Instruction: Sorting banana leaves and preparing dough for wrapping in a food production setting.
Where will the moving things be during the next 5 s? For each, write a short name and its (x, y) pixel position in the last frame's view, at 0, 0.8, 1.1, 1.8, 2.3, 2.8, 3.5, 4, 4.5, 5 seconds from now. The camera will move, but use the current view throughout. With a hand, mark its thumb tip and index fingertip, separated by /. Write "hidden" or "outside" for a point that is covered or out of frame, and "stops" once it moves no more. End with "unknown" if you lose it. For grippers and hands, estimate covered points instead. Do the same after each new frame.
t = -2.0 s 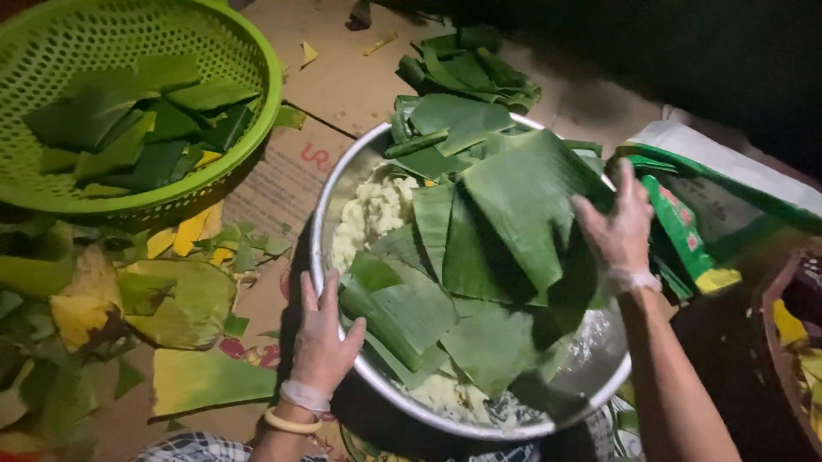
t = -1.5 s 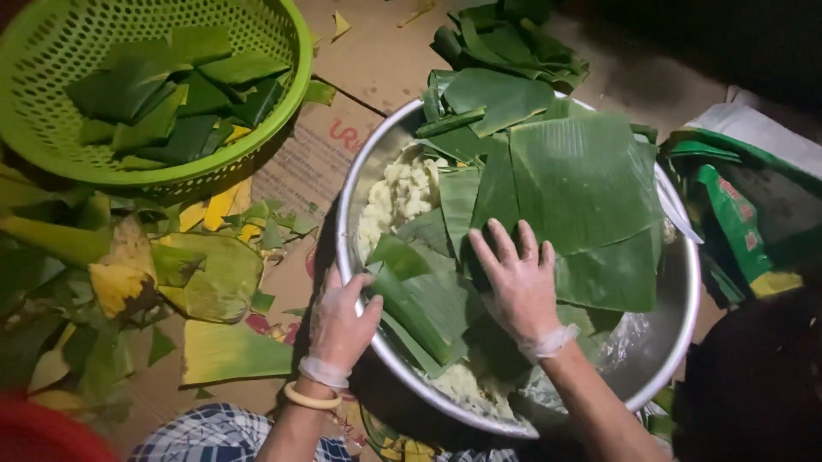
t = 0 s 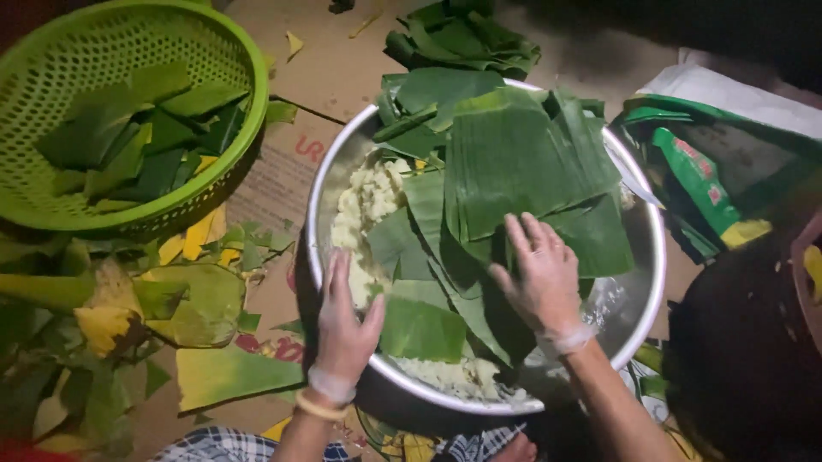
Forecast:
large metal basin: (485, 250) (523, 245) stops
large glossy banana leaf pieces: (527, 173) (596, 111) (596, 111) (596, 111) (596, 111) (596, 111) (596, 111) (596, 111) (596, 111) hidden
pale ribbed banana leaf piece: (426, 212) (440, 189) (448, 167) (398, 85) (398, 127) hidden hidden hidden hidden hidden
pale angular banana leaf piece: (510, 320) (510, 320) (510, 320) (510, 320) (518, 306) (458, 86) (438, 76) (428, 70) stops
dark square banana leaf piece: hidden hidden hidden hidden hidden (499, 242) (400, 72) (332, 75) stops
broad green banana leaf piece: hidden hidden hidden hidden hidden (561, 196) (561, 196) (538, 208) (514, 212) (417, 110)
rounded grey-green banana leaf piece: hidden hidden hidden hidden hidden (553, 250) (553, 250) (553, 250) (556, 265) (601, 110)
narrow ribbed banana leaf piece: hidden hidden hidden hidden hidden hidden hidden (414, 204) (401, 206) (366, 113)
left hand: (379, 293)/(349, 248) (474, 225)/(408, 222) (461, 213)/(447, 199) (438, 82)/outside (515, 261)/(520, 254) (475, 78)/outside (426, 80)/outside (491, 247)/(499, 253) (467, 246)/(466, 250) (379, 134)/(323, 60)
right hand: (493, 268)/(506, 215) (573, 293)/(616, 255) (575, 298)/(610, 263) (573, 305)/(592, 272) (578, 295)/(620, 260) (599, 302)/(645, 266) (594, 306)/(620, 272) (574, 297)/(594, 262) (585, 282)/(572, 273) (595, 141)/(625, 99)

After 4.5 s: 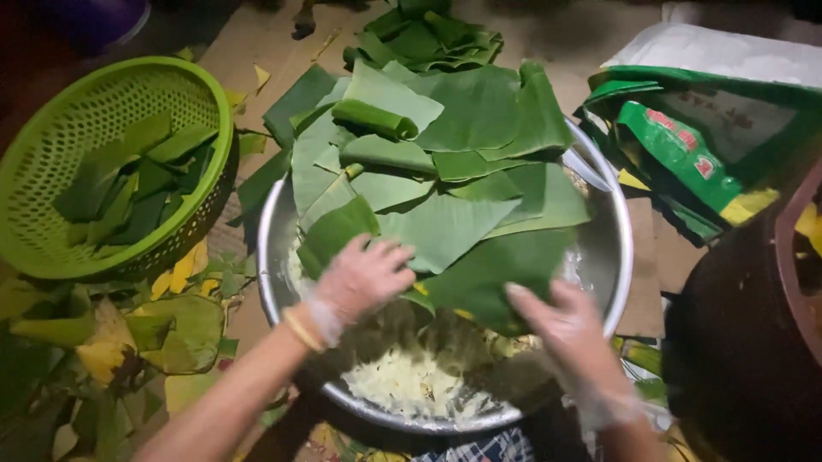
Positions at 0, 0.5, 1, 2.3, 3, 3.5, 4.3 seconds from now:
large metal basin: (443, 267) (443, 267) (426, 272) (420, 267) (423, 272) (430, 272) (443, 276)
pale dough: (411, 372) (411, 372) (366, 310) (372, 299) (373, 307) (369, 313) (383, 308)
broad green banana leaf piece: (437, 228) (333, 140) (285, 175) stops
rounded grey-green banana leaf piece: (501, 276) (536, 110) (517, 99) stops
narrow ribbed banana leaf piece: (337, 231) (307, 145) (290, 213) stops
left hand: (405, 263)/(404, 268) (318, 164)/(249, 106) (286, 264)/(266, 223) (269, 259)/(261, 232) (272, 263)/(266, 239) (284, 255)/(274, 241) (284, 267)/(281, 243)
right hand: (513, 294)/(510, 284) (486, 152)/(527, 103) (385, 315)/(402, 307) (369, 324)/(384, 330) (362, 358)/(382, 349) (418, 367)/(372, 363) (396, 323)/(346, 331)

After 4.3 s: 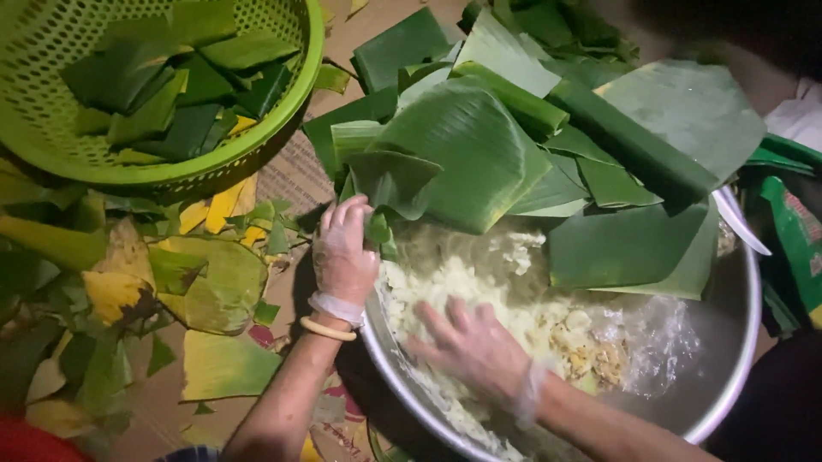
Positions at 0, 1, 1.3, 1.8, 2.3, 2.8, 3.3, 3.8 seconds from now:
pale dough: (475, 314) (472, 336) (475, 339) (467, 343) (470, 324) (501, 336) (511, 337) (472, 336)
left hand: (363, 239)/(370, 210) (373, 227)/(373, 215) (367, 238)/(370, 213) (377, 236)/(372, 200) (370, 235)/(356, 195) (475, 314)/(486, 314) (490, 325)/(511, 293) (440, 287)/(411, 226)
right hand: (469, 328)/(416, 326) (488, 310)/(498, 302) (538, 418)/(539, 427) (470, 349)/(467, 321) (445, 310)/(427, 278) (538, 360)/(538, 312) (512, 405)/(522, 353) (498, 341)/(497, 341)

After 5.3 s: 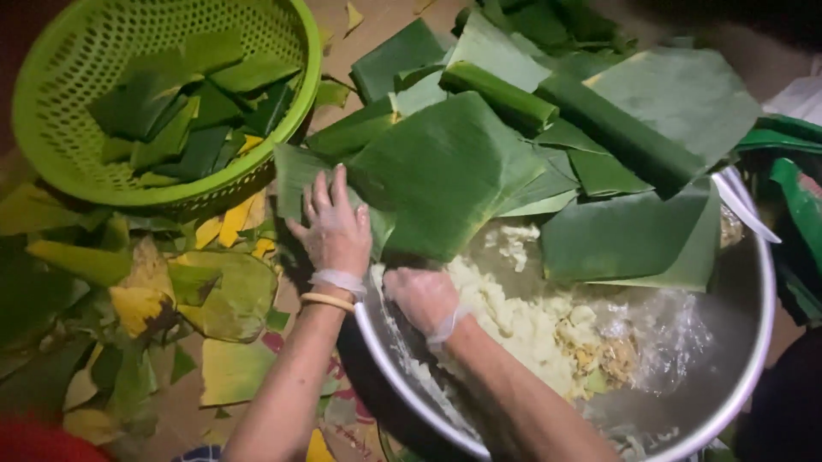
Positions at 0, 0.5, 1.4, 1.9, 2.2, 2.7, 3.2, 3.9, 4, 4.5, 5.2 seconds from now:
pale dough: (488, 314) (513, 333) (519, 332) (555, 350) (514, 330) (587, 372) (558, 349) (541, 351) (549, 353) (549, 352) (545, 359)
clear plastic bag of filling: (658, 336) (658, 336) (692, 324) (702, 323) (694, 316) (688, 317) (664, 308) (673, 314) (679, 316) (668, 318) (678, 337)
narrow ribbed banana leaf piece: (315, 190) (324, 224) stops
left hand: (362, 211)/(342, 168) (455, 336)/(493, 301) (578, 359)/(604, 364) (559, 414)/(609, 406) (593, 389)/(595, 381) (700, 222)/(753, 143) (589, 381)/(601, 380) (498, 342)/(517, 339) (497, 358)/(564, 324) (509, 410)/(575, 409) (448, 380)/(505, 348)
right hand: (390, 283)/(397, 285) (558, 403)/(551, 341) (721, 341)/(729, 326) (752, 332)/(753, 312) (762, 330)/(787, 300) (753, 334)/(754, 316) (721, 323)/(719, 312) (733, 338)/(734, 319) (735, 341)/(738, 320) (731, 341)/(730, 320) (701, 361)/(719, 340)

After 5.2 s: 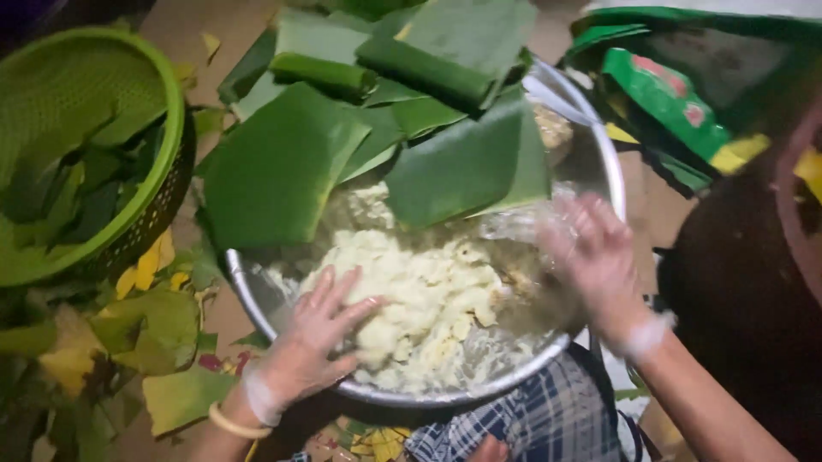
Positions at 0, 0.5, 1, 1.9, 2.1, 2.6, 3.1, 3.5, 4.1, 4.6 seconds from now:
large metal basin: (426, 225) (399, 227) (374, 239) (385, 236) (379, 233) (398, 230) (394, 231) (394, 230) (396, 225) (402, 224)
pale dough: (405, 295) (366, 283) (363, 284) (374, 285) (373, 287) (360, 288) (374, 279) (377, 282) (375, 274) (372, 281)
left hand: (338, 340)/(374, 296) (269, 304)/(277, 271) (262, 305)/(272, 285) (271, 300)/(268, 276) (274, 301)/(274, 275) (276, 296)/(291, 278) (276, 294)/(291, 277) (280, 298)/(296, 281) (280, 300)/(287, 278) (284, 300)/(290, 276)
right hand: (538, 257)/(524, 232) (399, 279)/(374, 248) (341, 287)/(315, 278) (397, 278)/(393, 265) (449, 336)/(433, 295) (394, 272)/(391, 250) (386, 333)/(353, 335) (419, 297)/(410, 271) (395, 309)/(389, 308) (399, 334)/(407, 332)

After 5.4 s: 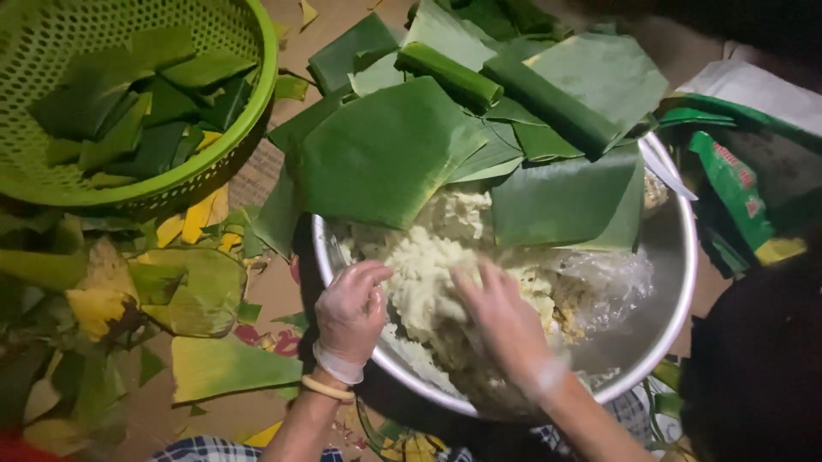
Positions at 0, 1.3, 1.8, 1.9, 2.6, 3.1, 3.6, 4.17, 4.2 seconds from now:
pale dough: (450, 289) (460, 299) (471, 303) (468, 308) (469, 301) (456, 309) (475, 304) (457, 300) (457, 301)
left hand: (373, 290)/(393, 275) (381, 302)/(397, 284) (455, 348)/(455, 339) (442, 342)/(444, 341) (477, 329)/(497, 323) (420, 338)/(429, 309) (470, 350)/(506, 320) (503, 333)/(517, 299) (503, 335)/(513, 317)
right hand: (476, 301)/(460, 266) (488, 387)/(469, 340) (498, 381)/(490, 341) (540, 390)/(540, 324) (548, 348)/(549, 316) (544, 350)/(546, 321) (556, 351)/(560, 322) (578, 354)/(588, 326) (577, 355)/(587, 325)

